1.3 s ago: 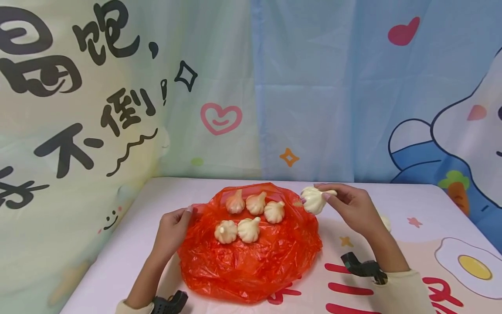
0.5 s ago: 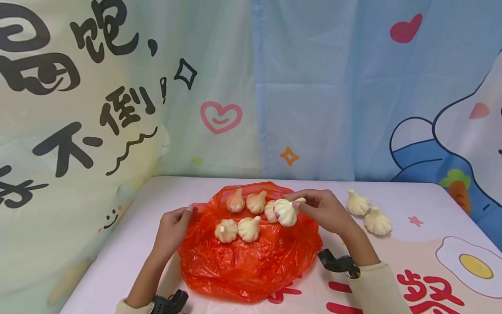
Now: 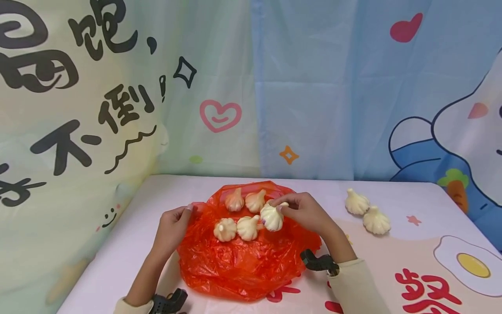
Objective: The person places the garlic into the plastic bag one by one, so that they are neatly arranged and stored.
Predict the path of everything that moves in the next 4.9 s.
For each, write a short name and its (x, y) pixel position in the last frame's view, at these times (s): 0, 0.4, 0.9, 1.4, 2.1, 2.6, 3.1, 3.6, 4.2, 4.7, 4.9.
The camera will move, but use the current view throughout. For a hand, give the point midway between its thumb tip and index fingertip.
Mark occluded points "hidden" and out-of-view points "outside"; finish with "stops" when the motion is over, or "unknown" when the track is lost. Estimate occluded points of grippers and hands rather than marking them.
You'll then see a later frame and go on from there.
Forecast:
white garlic bulb: (272, 217) (272, 225) (270, 228) stops
right hand: (282, 206) (279, 213) (276, 217) (274, 217) (287, 209) (310, 204) (334, 203) (366, 196) (371, 203) (375, 205) (376, 205)

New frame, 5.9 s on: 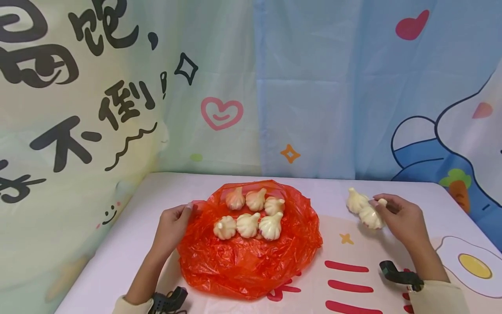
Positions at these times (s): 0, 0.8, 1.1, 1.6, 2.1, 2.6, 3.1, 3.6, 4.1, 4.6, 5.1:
white garlic bulb: (372, 215) (356, 209) (347, 205) (340, 203) (331, 199) (317, 197) (305, 198) (289, 205) (273, 218) (253, 227) (243, 237)
right hand: (375, 198) (362, 193) (354, 189) (348, 186) (339, 183) (327, 181) (316, 181) (299, 191) (280, 202) (262, 210) (250, 221)

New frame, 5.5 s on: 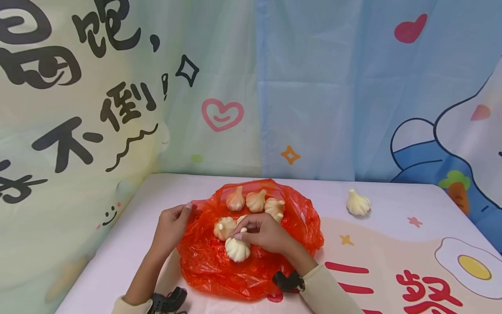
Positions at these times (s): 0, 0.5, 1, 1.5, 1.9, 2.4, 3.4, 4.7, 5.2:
right hand: (243, 232) (241, 236) (238, 237) (238, 232) (242, 227) (261, 219) (325, 206) (359, 187) (356, 193)

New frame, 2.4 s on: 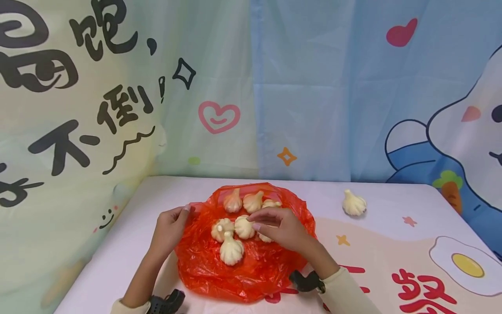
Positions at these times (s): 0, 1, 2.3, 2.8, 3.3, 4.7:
white garlic bulb: (354, 204) (354, 204) (354, 204) (353, 205) (352, 205) (324, 201)
right hand: (258, 220) (321, 207) (355, 187) (352, 193) (353, 193) (331, 187)

